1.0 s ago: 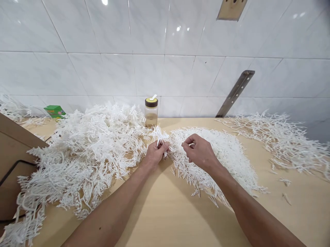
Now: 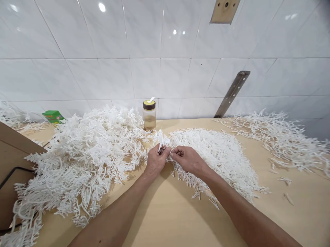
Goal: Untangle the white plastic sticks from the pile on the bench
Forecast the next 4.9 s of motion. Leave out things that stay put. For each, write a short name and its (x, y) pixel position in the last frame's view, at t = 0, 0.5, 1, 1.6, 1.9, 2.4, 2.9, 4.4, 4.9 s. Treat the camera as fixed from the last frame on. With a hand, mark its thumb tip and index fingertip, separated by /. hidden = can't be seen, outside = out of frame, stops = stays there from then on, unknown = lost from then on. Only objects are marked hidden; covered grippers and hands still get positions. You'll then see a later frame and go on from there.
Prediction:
white plastic branched sprig: (162, 144) (163, 144) (163, 143) (163, 143) (163, 143) (162, 142) (151, 140) (160, 143) (159, 143)
left hand: (171, 148)/(167, 152) (172, 147)/(168, 153) (172, 149)/(169, 153) (170, 147)/(167, 152) (171, 146)/(167, 150) (169, 151)/(166, 152) (162, 146)/(159, 147) (169, 147)/(164, 145) (171, 149)/(164, 145)
right hand: (171, 154)/(174, 159) (175, 154)/(174, 157) (184, 149)/(184, 151) (172, 154)/(171, 156) (173, 155)/(173, 159) (174, 156)/(173, 162) (177, 152)/(177, 156) (174, 155)/(173, 160) (173, 153)/(171, 155)

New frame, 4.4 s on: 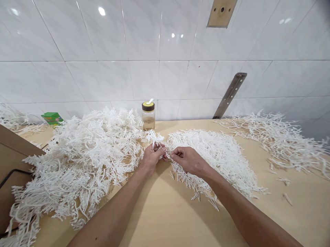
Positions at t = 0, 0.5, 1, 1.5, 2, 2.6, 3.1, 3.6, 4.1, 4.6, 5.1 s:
right hand: (173, 156)/(173, 161) (172, 154)/(170, 156) (170, 156)/(171, 161) (171, 157)/(170, 160) (171, 158)/(170, 160) (171, 159)/(171, 162) (167, 162)/(167, 165) (174, 155)/(169, 151) (170, 155)/(168, 157) (171, 157)/(169, 161) (170, 161)/(171, 163)

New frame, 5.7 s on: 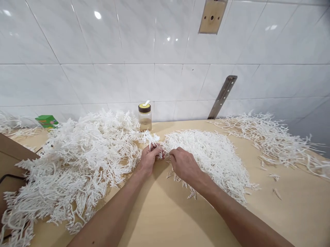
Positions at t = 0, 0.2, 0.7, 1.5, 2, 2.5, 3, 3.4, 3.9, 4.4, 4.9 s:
left hand: (163, 146)/(160, 147) (162, 144)/(166, 147) (169, 149)/(164, 154) (166, 148)/(162, 154) (165, 148)/(161, 154) (164, 146)/(163, 145) (167, 149)/(163, 155) (170, 152)/(165, 154) (166, 148)/(162, 154) (163, 144)/(161, 151) (166, 147)/(164, 157)
right hand: (174, 155)/(172, 159) (172, 147)/(171, 146) (167, 154)/(168, 156) (169, 148)/(171, 153) (167, 153)/(168, 157) (170, 148)/(177, 153) (168, 149)/(175, 154) (169, 148)/(174, 151) (171, 144)/(174, 151) (171, 145)/(171, 148) (173, 147)/(171, 148)

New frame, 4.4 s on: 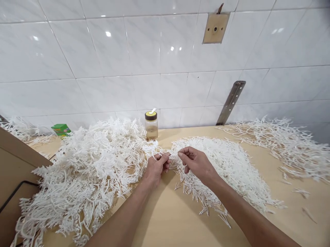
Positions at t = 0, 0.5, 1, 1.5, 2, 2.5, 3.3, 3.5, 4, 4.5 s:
left hand: (171, 153)/(168, 160) (174, 156)/(172, 166) (177, 158)/(171, 163) (175, 155)/(165, 163) (176, 155)/(164, 165) (178, 158)/(169, 167) (175, 155)/(171, 162) stops

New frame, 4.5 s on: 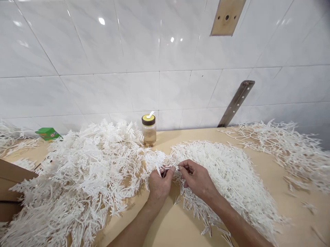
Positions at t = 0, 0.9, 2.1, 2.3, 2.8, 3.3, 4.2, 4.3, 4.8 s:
left hand: (173, 167)/(171, 175) (177, 169)/(173, 175) (175, 166)/(169, 176) (176, 167)/(173, 173) (175, 169)/(170, 179) (175, 170)/(171, 178) (175, 167)/(172, 176) (174, 167)/(171, 176) (175, 170)/(168, 182)

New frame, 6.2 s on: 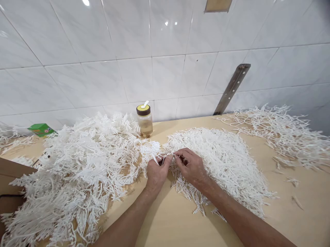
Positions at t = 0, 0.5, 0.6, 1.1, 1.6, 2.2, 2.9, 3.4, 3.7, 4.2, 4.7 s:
right hand: (177, 156)/(174, 156) (178, 157)/(177, 159) (181, 155)/(181, 157) (178, 157)/(174, 156) (174, 158)/(172, 160) (173, 160)/(173, 162) (173, 159)/(173, 162) (173, 159)/(174, 162) (173, 157)/(175, 161) (174, 162)/(175, 166) (175, 159)/(175, 162)

